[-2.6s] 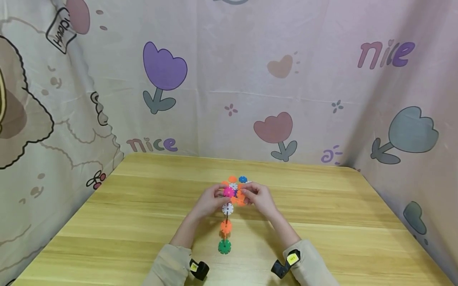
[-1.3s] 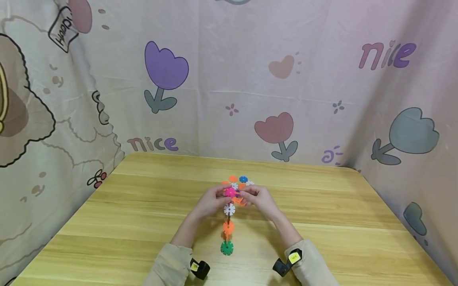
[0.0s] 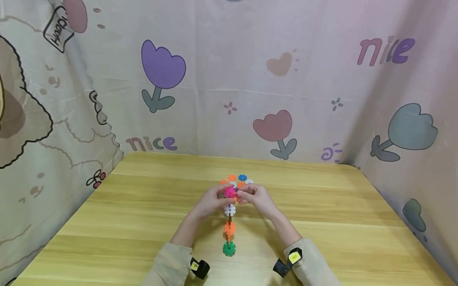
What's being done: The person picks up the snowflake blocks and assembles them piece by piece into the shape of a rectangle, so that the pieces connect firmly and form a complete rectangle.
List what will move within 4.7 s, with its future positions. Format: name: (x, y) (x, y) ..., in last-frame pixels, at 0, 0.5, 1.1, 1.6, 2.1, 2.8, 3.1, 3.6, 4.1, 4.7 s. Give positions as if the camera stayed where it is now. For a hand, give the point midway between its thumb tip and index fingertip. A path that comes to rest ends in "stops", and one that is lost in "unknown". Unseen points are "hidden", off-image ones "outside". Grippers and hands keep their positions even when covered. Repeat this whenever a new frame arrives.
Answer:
chain of multicolored snowflake blocks: (230, 210) (227, 210) (225, 208) (225, 209) (225, 209) (226, 210) (226, 210) (227, 210) (225, 212) (223, 216)
pink snowflake block: (230, 192) (227, 192) (225, 191) (225, 192) (225, 191) (226, 193) (226, 193) (227, 192) (224, 193) (221, 196)
orange snowflake block: (237, 191) (235, 192) (233, 191) (233, 191) (233, 191) (234, 192) (234, 192) (235, 192) (231, 193) (227, 195)
orange snowflake block: (241, 200) (241, 200) (242, 199) (248, 197) (246, 193) (242, 191) (242, 191) (242, 191) (239, 192) (234, 194)
right hand: (234, 195) (242, 191) (236, 201) (243, 200) (240, 195) (237, 190) (237, 190) (235, 191) (233, 191) (233, 195)

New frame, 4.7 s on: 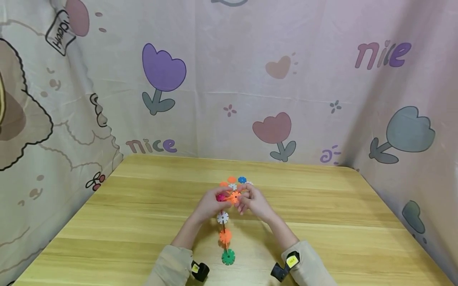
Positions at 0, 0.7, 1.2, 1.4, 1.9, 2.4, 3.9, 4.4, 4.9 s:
blue snowflake block: hidden hidden (253, 191) (253, 190) (254, 198) (242, 193) (239, 195) stops
right hand: (233, 197) (241, 191) (252, 189) (249, 191) (249, 198) (238, 193) (235, 197) (235, 198) (251, 188)

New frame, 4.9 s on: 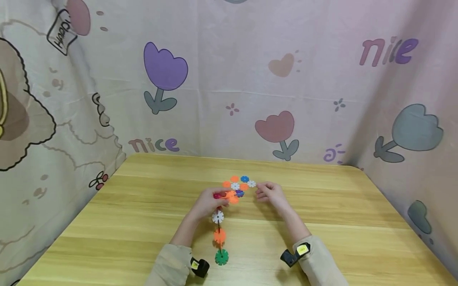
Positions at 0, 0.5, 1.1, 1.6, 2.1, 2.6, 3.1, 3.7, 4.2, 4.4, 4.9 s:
chain of multicolored snowflake blocks: (218, 217) (217, 217) (218, 218) (217, 218) (218, 218) (217, 218) (217, 219) (217, 217) (217, 218) (218, 218) (225, 224)
pink snowflake block: (218, 195) (217, 195) (218, 196) (217, 196) (217, 196) (217, 196) (218, 195) (217, 196) (218, 196) (219, 197) (217, 208)
orange snowflake block: (224, 195) (224, 195) (224, 196) (224, 196) (224, 196) (224, 196) (224, 196) (224, 196) (224, 196) (225, 198) (223, 206)
white snowflake block: (251, 184) (251, 184) (252, 183) (257, 189) (254, 194) (251, 192) (249, 192) stops
right hand: (253, 188) (253, 182) (247, 184) (254, 190) (250, 195) (245, 193) stops

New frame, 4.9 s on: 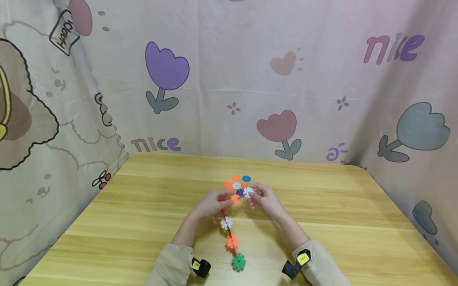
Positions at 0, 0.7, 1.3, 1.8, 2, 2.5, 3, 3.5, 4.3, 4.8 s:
chain of multicolored snowflake blocks: (226, 223) (225, 238) (230, 237) (233, 228) (233, 229) (234, 231) (235, 231) (238, 227) (240, 230) (241, 231)
pink snowflake block: (218, 208) (216, 223) (216, 228) (217, 224) (217, 225) (218, 226) (218, 227) (221, 226) (223, 228) (224, 228)
orange snowflake block: (224, 206) (221, 218) (219, 220) (219, 216) (219, 216) (221, 218) (220, 218) (222, 218) (225, 219) (226, 219)
orange snowflake block: (233, 198) (227, 213) (223, 213) (220, 208) (221, 208) (223, 210) (222, 210) (222, 210) (226, 211) (227, 211)
white snowflake block: (248, 192) (239, 200) (228, 196) (222, 191) (223, 192) (225, 193) (224, 194) (221, 194) (226, 194) (229, 194)
orange snowflake block: (245, 185) (245, 185) (245, 185) (245, 185) (245, 185) (246, 186) (251, 193) (250, 191) (239, 194) (237, 195)
left hand: (231, 199) (233, 201) (224, 198) (218, 193) (220, 193) (221, 195) (221, 196) (219, 197) (224, 195) (225, 196)
right hand: (244, 192) (237, 202) (251, 188) (246, 184) (244, 185) (242, 188) (247, 193) (244, 190) (238, 195) (235, 196)

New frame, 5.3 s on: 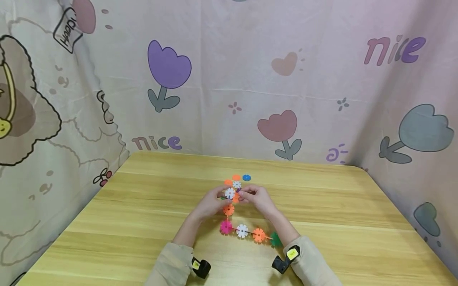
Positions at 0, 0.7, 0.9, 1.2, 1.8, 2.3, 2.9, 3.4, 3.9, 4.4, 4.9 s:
purple snowflake block: (240, 191) (240, 191) (240, 191) (240, 191) (240, 191) (240, 191) (242, 191) (251, 197) (251, 202) (244, 198) (243, 198)
right hand: (234, 195) (233, 196) (233, 197) (232, 197) (244, 188) (238, 189) (238, 195) (248, 198) (247, 204) (238, 200) (238, 201)

